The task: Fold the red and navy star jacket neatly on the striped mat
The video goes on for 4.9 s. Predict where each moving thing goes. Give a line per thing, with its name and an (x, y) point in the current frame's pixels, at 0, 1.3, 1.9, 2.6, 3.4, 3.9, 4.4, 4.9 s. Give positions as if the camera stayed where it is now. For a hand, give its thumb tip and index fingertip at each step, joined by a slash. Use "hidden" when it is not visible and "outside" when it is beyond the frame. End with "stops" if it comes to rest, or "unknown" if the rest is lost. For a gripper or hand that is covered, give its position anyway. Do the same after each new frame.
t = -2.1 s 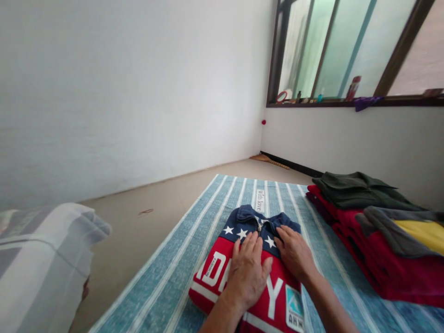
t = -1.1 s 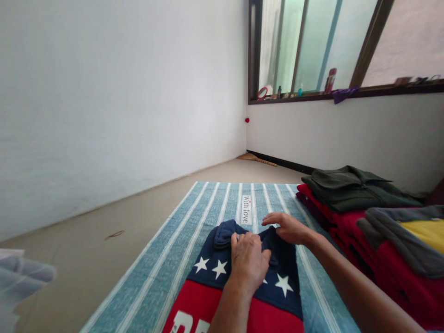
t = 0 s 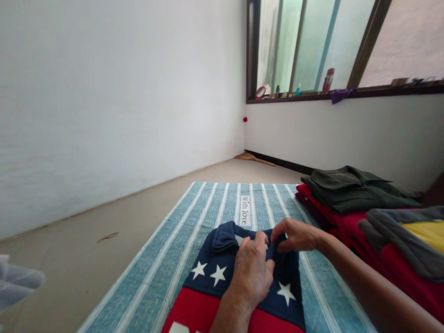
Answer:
left hand: (267, 265)/(270, 247) (230, 219)/(227, 226) (244, 223)/(240, 226) (237, 232)/(240, 227) (236, 231)/(240, 229) (236, 231)/(239, 227) (244, 238)/(253, 229) (248, 237)/(249, 234)
right hand: (282, 251)/(272, 249) (232, 249)/(241, 250) (237, 253)/(244, 249) (238, 251)/(244, 251) (241, 227)/(245, 231) (267, 241)/(266, 233) (269, 233)/(267, 230) (270, 232)/(270, 234)

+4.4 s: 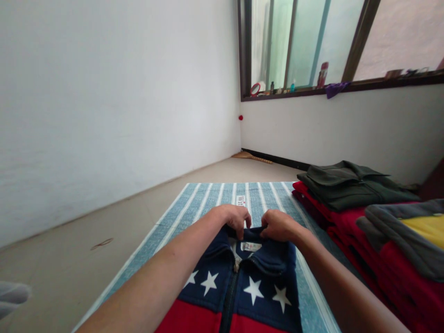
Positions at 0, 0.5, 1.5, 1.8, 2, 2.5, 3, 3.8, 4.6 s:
left hand: (238, 242)/(248, 232) (241, 241)/(243, 238) (248, 244)/(249, 241) (248, 239)/(250, 237) (247, 239)/(249, 237) (246, 236)/(248, 236) (247, 239)/(249, 238) (246, 249)/(252, 245) (247, 244)/(252, 240)
right hand: (263, 236)/(262, 232) (265, 234)/(265, 236) (268, 233)/(263, 228) (279, 222)/(269, 221) (276, 240)/(268, 229) (266, 236)/(260, 233) (263, 236)/(260, 233) (262, 238)/(267, 240) (260, 238)/(265, 237)

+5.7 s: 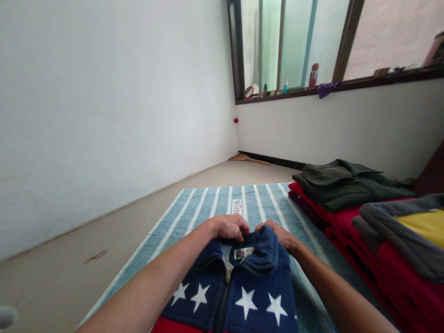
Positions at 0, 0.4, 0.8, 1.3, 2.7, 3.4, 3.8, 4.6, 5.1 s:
left hand: (240, 245)/(249, 244) (241, 253)/(251, 246) (241, 255)/(247, 246) (244, 249)/(245, 245) (246, 246)/(251, 244) (256, 249)/(255, 245) (257, 246)/(254, 245) (258, 249)/(255, 248) (265, 240)/(251, 240)
right hand: (255, 242)/(263, 244) (257, 244)/(263, 245) (258, 244)/(262, 246) (259, 241)/(257, 242) (262, 233)/(258, 236) (264, 233)/(260, 230) (262, 238)/(260, 228) (262, 235)/(260, 231) (263, 235)/(261, 229)

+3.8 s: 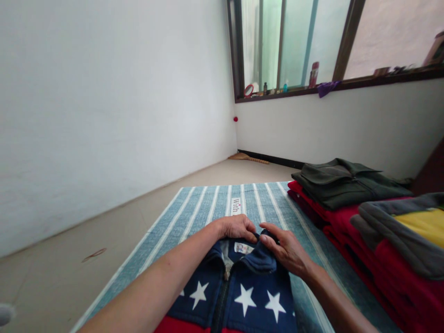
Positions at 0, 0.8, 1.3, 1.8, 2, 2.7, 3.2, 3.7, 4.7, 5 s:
red and navy star jacket: (221, 308) (221, 309) (221, 308) (221, 308) (222, 308) (222, 309) (221, 309) (221, 309) (221, 309) (219, 323)
left hand: (255, 244)/(252, 244) (256, 247)/(253, 246) (263, 238)/(250, 238) (259, 242)/(256, 243) (263, 239)/(256, 242) (255, 242)/(254, 244) (252, 249)/(254, 244) (247, 249)/(247, 244) (242, 230)/(241, 232) (203, 242)/(205, 239)
right hand: (260, 237)/(258, 227) (260, 234)/(258, 230) (262, 233)/(259, 228) (262, 233)/(260, 228) (262, 233)/(260, 229) (261, 234)/(260, 230) (262, 233)/(261, 231) (262, 233)/(261, 232) (276, 237)/(276, 230) (298, 260)/(296, 249)

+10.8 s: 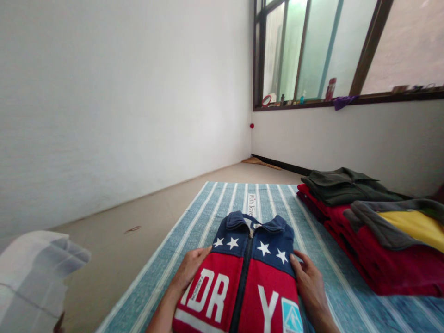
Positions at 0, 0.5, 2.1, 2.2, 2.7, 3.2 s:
right hand: (290, 252)/(290, 252) (291, 253)/(291, 250) (287, 249)/(284, 259) (286, 249)/(283, 261) (282, 250)/(282, 270) (281, 253)/(285, 269)

